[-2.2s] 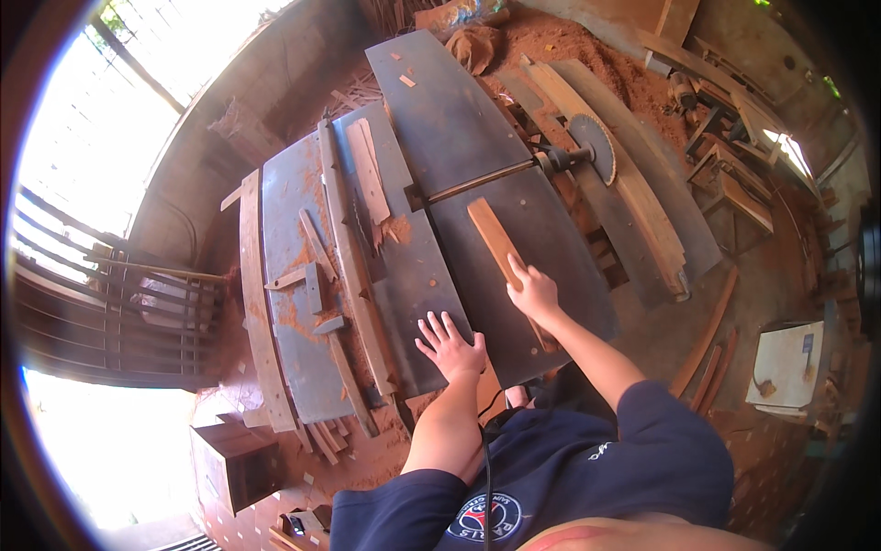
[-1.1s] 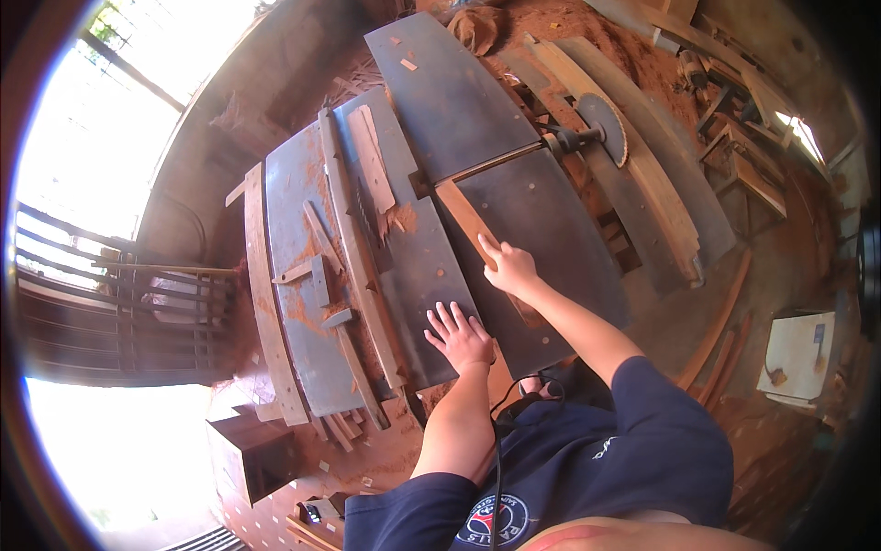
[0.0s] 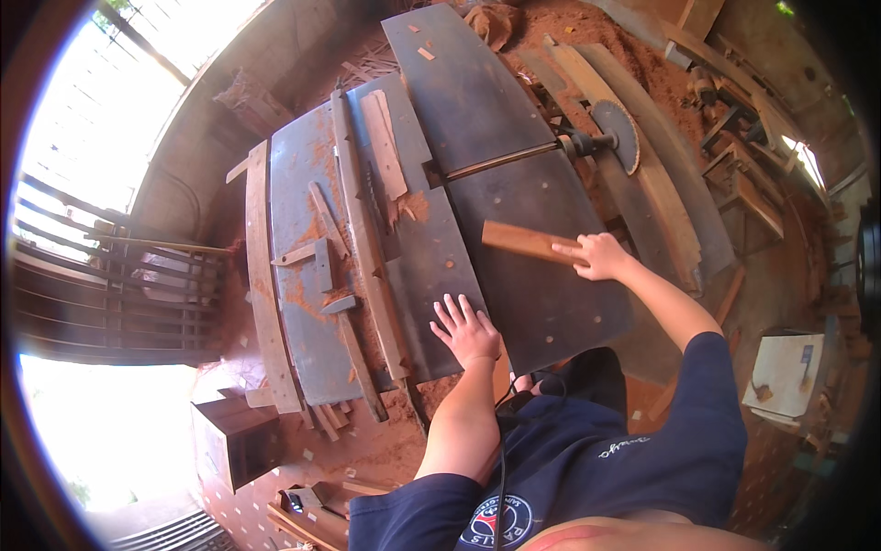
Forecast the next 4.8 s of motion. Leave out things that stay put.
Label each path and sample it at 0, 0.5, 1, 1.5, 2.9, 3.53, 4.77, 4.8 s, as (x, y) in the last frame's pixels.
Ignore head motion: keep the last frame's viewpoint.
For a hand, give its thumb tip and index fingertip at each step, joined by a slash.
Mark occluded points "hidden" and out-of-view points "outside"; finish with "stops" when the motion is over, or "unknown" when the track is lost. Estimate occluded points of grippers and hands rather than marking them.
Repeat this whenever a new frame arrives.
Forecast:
short reddish-brown wooden plank: (555, 248) (561, 241) (570, 311) (566, 262) (569, 242) (563, 295) (578, 227) (582, 231)
right hand: (578, 267)/(554, 247) (550, 251)/(569, 238) (569, 326)/(583, 307) (564, 275)/(575, 252) (559, 255)/(576, 238) (559, 305)/(576, 286) (569, 233)/(592, 229) (570, 239)/(593, 235)

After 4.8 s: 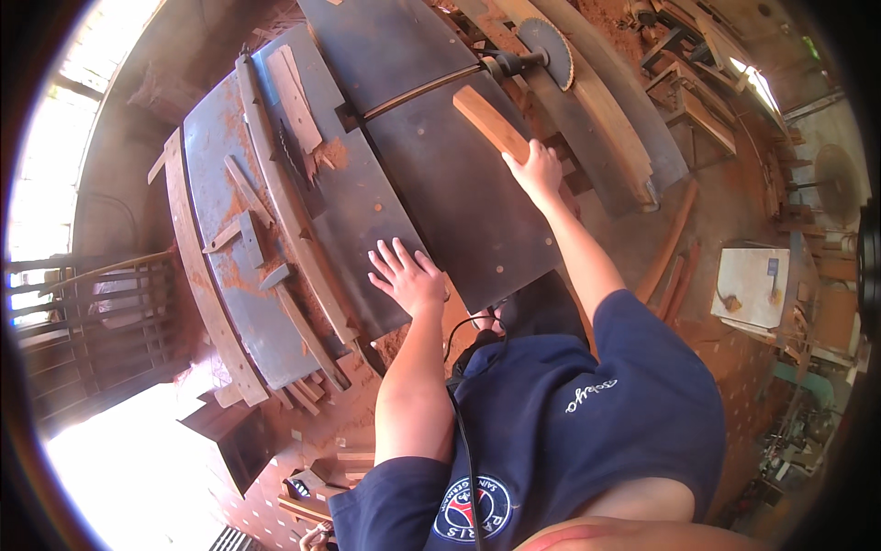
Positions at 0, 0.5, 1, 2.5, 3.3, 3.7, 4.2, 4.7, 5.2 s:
short reddish-brown wooden plank: (518, 147) (550, 173) (536, 127) (539, 174) (527, 195) (516, 160) (527, 188) (530, 196) hidden
right hand: (506, 156)/(530, 150) (539, 180)/(563, 177) (524, 134)/(548, 133) (528, 180)/(554, 178) (515, 203)/(537, 192) (499, 164)/(520, 154) (511, 193)/(534, 186) (514, 193)/(536, 185) (511, 174)/(533, 162)

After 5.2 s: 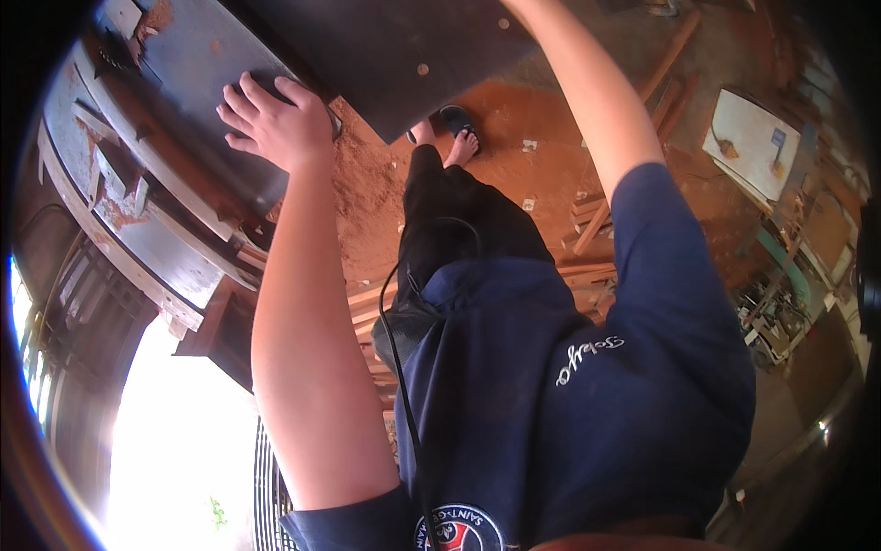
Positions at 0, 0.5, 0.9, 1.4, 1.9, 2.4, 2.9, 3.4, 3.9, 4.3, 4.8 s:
short reddish-brown wooden plank: hidden hidden hidden hidden hidden (484, 10) outside (519, 28) (505, 11) (515, 28) outside
right hand: outside outside outside outside outside (460, 13)/(498, 4) outside outside (480, 8)/(517, 4) outside outside

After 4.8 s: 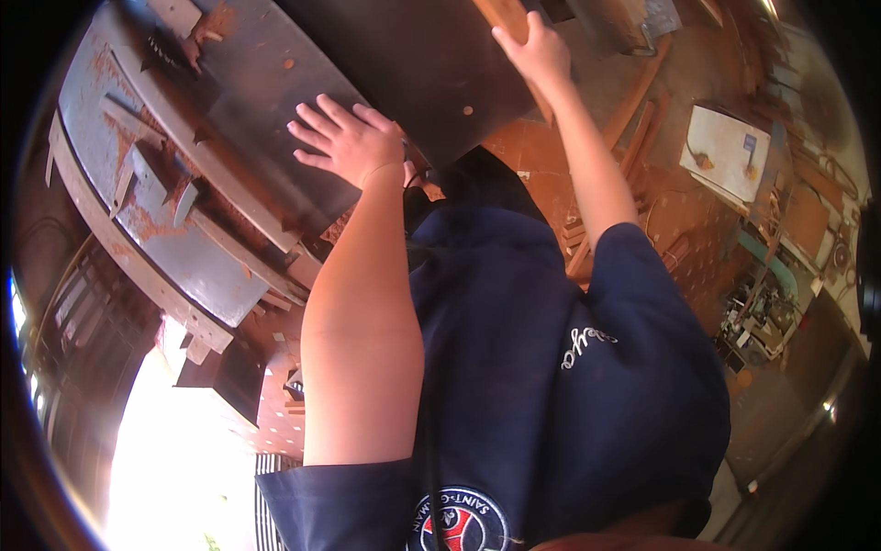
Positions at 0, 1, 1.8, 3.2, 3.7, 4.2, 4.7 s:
short reddish-brown wooden plank: (515, 28) (388, 17) outside (474, 12) outside (472, 12) (446, 13)
left hand: (356, 107)/(319, 97) (359, 109)/(321, 97) (359, 110)/(321, 99) (345, 114)/(309, 104) stops
right hand: (494, 32)/(526, 27) (373, 31)/(402, 12) outside (463, 23)/(489, 13) outside (468, 25)/(481, 2) (443, 31)/outside

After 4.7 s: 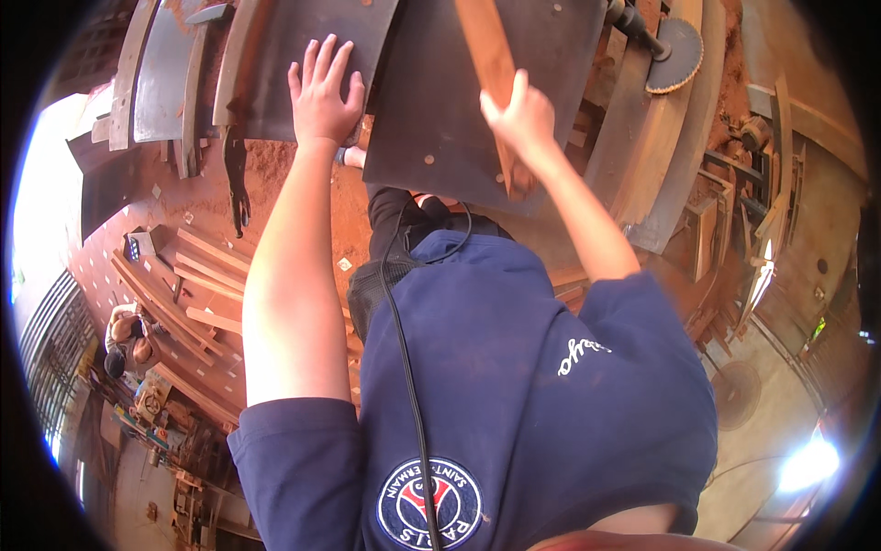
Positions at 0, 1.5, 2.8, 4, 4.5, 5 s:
short reddish-brown wooden plank: (501, 85) (538, 54) (493, 165) (488, 153) (549, 39) (498, 150)
right hand: (483, 94)/(516, 81) (524, 72)/(548, 52) (510, 177)/(504, 146) (506, 164)/(504, 130) (524, 42)/(559, 40) (511, 164)/(524, 136)

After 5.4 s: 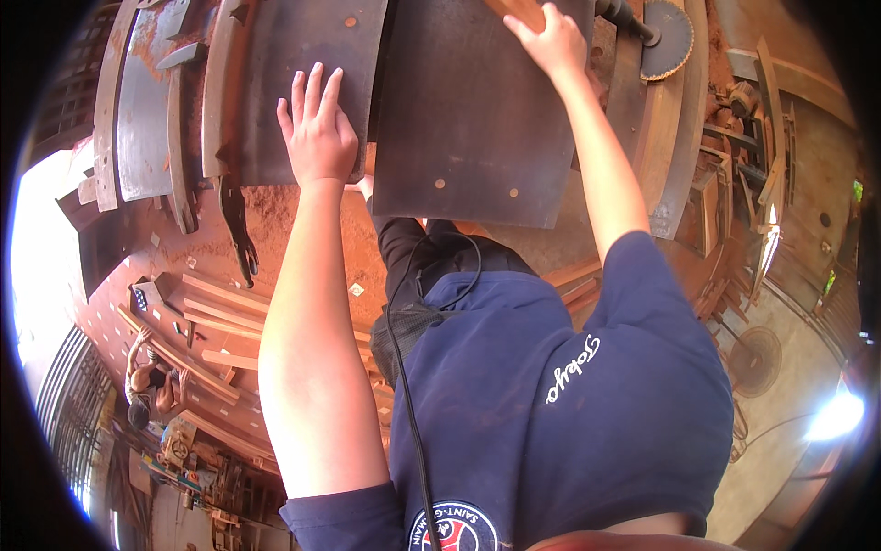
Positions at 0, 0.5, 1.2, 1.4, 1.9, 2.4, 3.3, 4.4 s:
short reddish-brown wooden plank: (530, 14) (500, 145) (514, 130) (531, 158) (529, 38) (525, 141) (521, 161) (534, 101)
right hand: (506, 20)/(545, 17) (492, 163)/(520, 141) (504, 144)/(534, 130) (518, 163)/(550, 147) (512, 47)/(544, 47) (513, 151)/(543, 142) (511, 176)/(542, 159) (517, 111)/(550, 94)

